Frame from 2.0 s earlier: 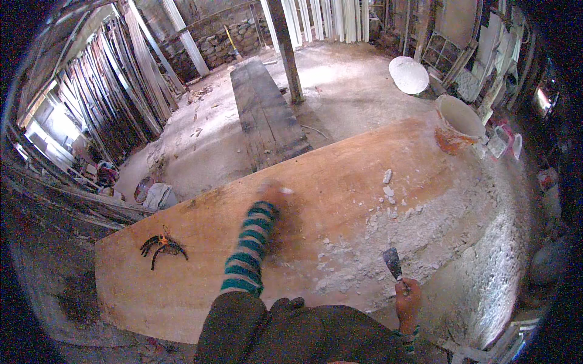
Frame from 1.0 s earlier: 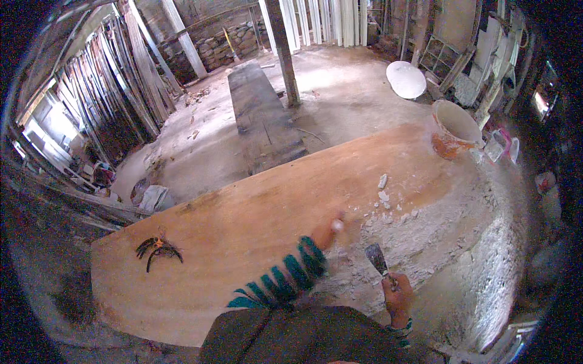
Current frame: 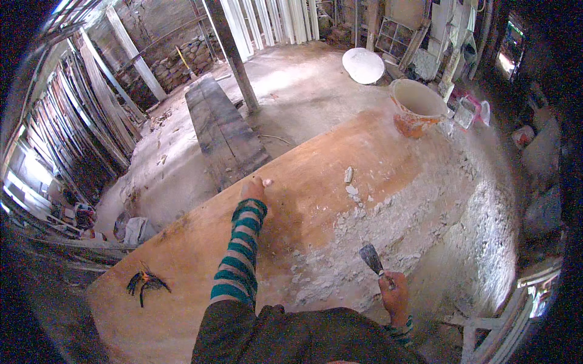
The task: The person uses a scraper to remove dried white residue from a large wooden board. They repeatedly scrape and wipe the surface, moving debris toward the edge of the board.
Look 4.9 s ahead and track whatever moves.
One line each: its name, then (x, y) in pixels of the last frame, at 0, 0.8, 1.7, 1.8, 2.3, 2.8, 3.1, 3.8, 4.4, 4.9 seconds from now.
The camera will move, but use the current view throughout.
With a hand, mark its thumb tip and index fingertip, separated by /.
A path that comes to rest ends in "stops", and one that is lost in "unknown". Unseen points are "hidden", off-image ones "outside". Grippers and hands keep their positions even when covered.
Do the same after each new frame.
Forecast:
metal scraper with dark handle: (374, 262) (319, 308) (308, 297) (306, 290) (329, 276) (326, 274) (325, 291) (308, 277) (311, 296) (312, 301)
small plaster-covered brush: (265, 182) (205, 301) (252, 321) (250, 322) (250, 324) (249, 323) (248, 323) (229, 337) (240, 334) (227, 330)
left hand: (266, 186)/(265, 178) (209, 299)/(205, 293) (255, 324)/(252, 319) (255, 323)/(252, 319) (252, 325)/(250, 322) (252, 324)/(250, 322) (251, 324)/(249, 321) (231, 333)/(229, 330) (245, 334)/(237, 323) (233, 326)/(226, 319)
right hand: (381, 281)/(387, 275) (337, 315)/(341, 307) (316, 307)/(322, 303) (318, 302)/(324, 298) (337, 287)/(345, 284) (334, 287)/(340, 284) (333, 301)/(340, 296) (316, 285)/(322, 281) (319, 300)/(325, 296) (318, 305)/(322, 300)

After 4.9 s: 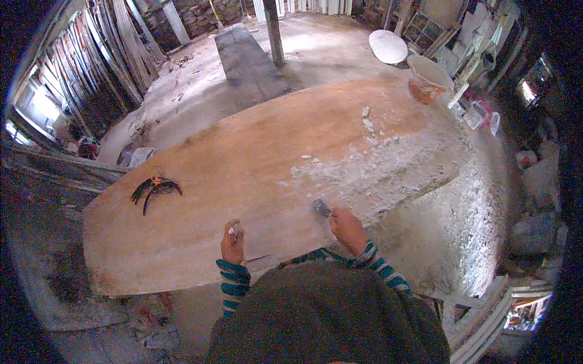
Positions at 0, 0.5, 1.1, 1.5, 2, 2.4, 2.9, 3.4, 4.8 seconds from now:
metal scraper with dark handle: (323, 210) (321, 202) (300, 189) (291, 185) (291, 191) (300, 213) (298, 217) (330, 210) (405, 217)
small plaster-covered brush: (234, 233) (246, 233) (241, 236) (244, 236) (244, 235) (244, 235) (244, 232) (233, 185) (374, 163)
left hand: (242, 229)/(236, 220) (254, 232)/(248, 222) (244, 237)/(241, 232) (248, 240)/(244, 234) (245, 237)/(243, 231) (246, 236)/(245, 231) (244, 234)/(243, 228) (237, 189)/(235, 184) (374, 162)/(371, 160)
right hand: (328, 215)/(332, 212) (328, 212)/(332, 209) (308, 198)/(312, 196) (301, 194)/(304, 192) (298, 200)/(302, 198) (306, 222)/(311, 220) (304, 227)/(309, 224) (336, 221)/(340, 219) (410, 231)/(412, 227)

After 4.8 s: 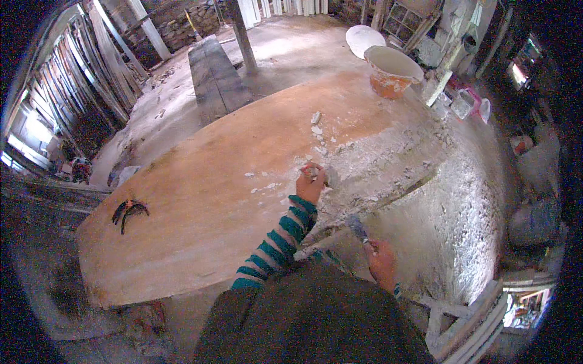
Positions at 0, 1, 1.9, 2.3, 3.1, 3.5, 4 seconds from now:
metal scraper with dark handle: (360, 231) (328, 253) (294, 258) (313, 246) (323, 242) (341, 238) (353, 211)
small plaster-covered brush: (321, 175) (243, 229) (238, 237) (238, 237) (239, 236) (239, 237) (245, 239)
left hand: (319, 173)/(318, 171) (245, 232)/(244, 227) (238, 243)/(236, 238) (235, 244)/(236, 236) (237, 242)/(238, 231) (239, 243)/(237, 235) (246, 243)/(244, 235)
right hand: (365, 247)/(369, 242) (329, 267)/(334, 263) (283, 275)/(293, 273) (302, 261)/(314, 257) (323, 249)/(328, 249) (339, 250)/(346, 249) (350, 218)/(355, 217)

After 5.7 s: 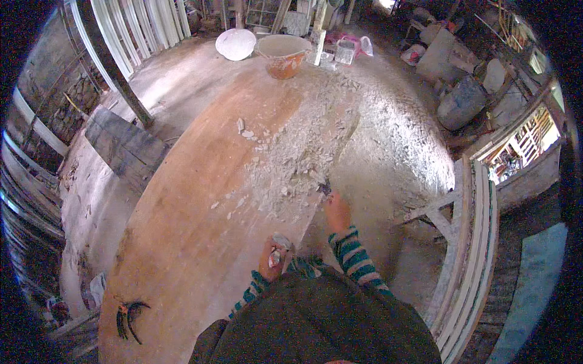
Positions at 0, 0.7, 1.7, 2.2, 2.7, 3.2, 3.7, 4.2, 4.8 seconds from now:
metal scraper with dark handle: (325, 189) (330, 176) (331, 195) (330, 192) (327, 182) (331, 152) (337, 181) (375, 146) (351, 158)
small plaster-covered brush: (279, 248) (277, 244) (273, 240) (274, 240) (274, 238) (273, 242) (253, 255) (302, 151) (258, 281)
left hand: (284, 251)/(277, 239) (281, 247)/(275, 239) (275, 242)/(269, 240) (275, 243)/(270, 241) (276, 241)/(271, 239) (276, 244)/(272, 237) (259, 251)/(254, 248) (306, 148)/(302, 152) (264, 276)/(257, 274)
right hand: (328, 203)/(332, 200) (331, 187)/(335, 186) (337, 206)/(338, 202) (335, 201)/(337, 198) (334, 193)/(335, 192) (339, 159)/(342, 162) (348, 189)/(348, 186) (385, 152)/(384, 150) (366, 158)/(363, 155)

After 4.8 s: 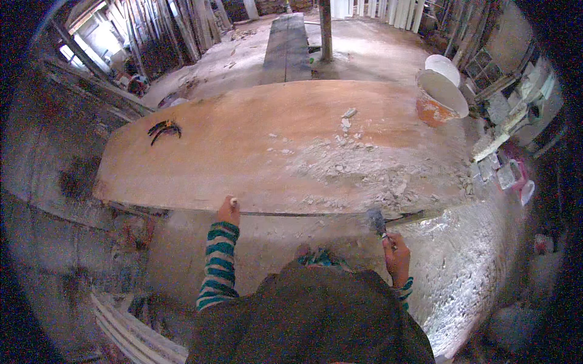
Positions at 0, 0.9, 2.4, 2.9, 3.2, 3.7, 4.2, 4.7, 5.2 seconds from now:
metal scraper with dark handle: (379, 226) (390, 230) (402, 240) (404, 230) (394, 227) (397, 198) (388, 189) (419, 192) (420, 194)
small plaster-covered brush: (233, 201) (226, 206) (280, 205) (339, 186) (241, 171) (362, 159) (335, 143) (319, 117) (392, 154)
left hand: (239, 204)/(239, 198) (228, 208)/(226, 204) (288, 206)/(287, 203) (339, 187)/(340, 180) (251, 171)/(248, 166) (359, 159)/(359, 157) (336, 143)/(334, 142) (325, 118)/(325, 117) (387, 154)/(385, 152)
right hand: (387, 241)/(389, 237) (396, 245)/(399, 240) (407, 256)/(410, 252) (408, 249)/(410, 245) (401, 244)/(404, 240) (401, 213)/(404, 209) (395, 205)/(398, 200) (424, 208)/(426, 206) (425, 212)/(427, 209)

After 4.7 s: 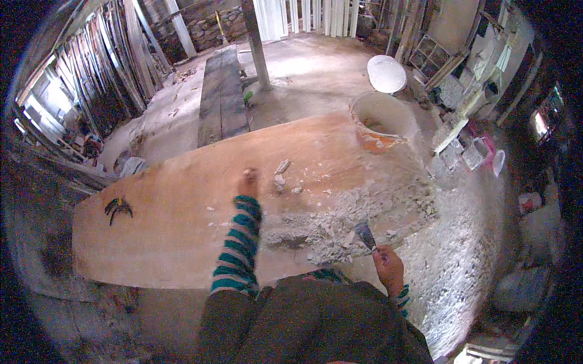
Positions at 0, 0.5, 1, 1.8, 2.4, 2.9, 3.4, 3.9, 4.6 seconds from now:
metal scraper with dark handle: (367, 238) (370, 239) (354, 239) (368, 248) (375, 241) (376, 245) (373, 246) (371, 239) (386, 248)
small plaster-covered brush: (251, 175) (336, 194) (209, 192) (237, 167) (341, 177) (315, 187) (244, 156) (357, 187) (354, 181)
left hand: (257, 175)/(258, 172) (330, 197)/(328, 194) (218, 193)/(215, 192) (242, 169)/(239, 165) (345, 174)/(343, 174) (318, 190)/(312, 187) (245, 156)/(246, 154) (351, 186)/(354, 178) (341, 179)/(341, 170)
right hand: (376, 254)/(378, 249) (378, 256)/(381, 252) (366, 255)/(369, 250) (375, 263)/(379, 258) (381, 259)/(384, 254) (381, 262)/(385, 258) (378, 262)/(382, 258) (378, 256)/(382, 252) (385, 261)/(390, 257)

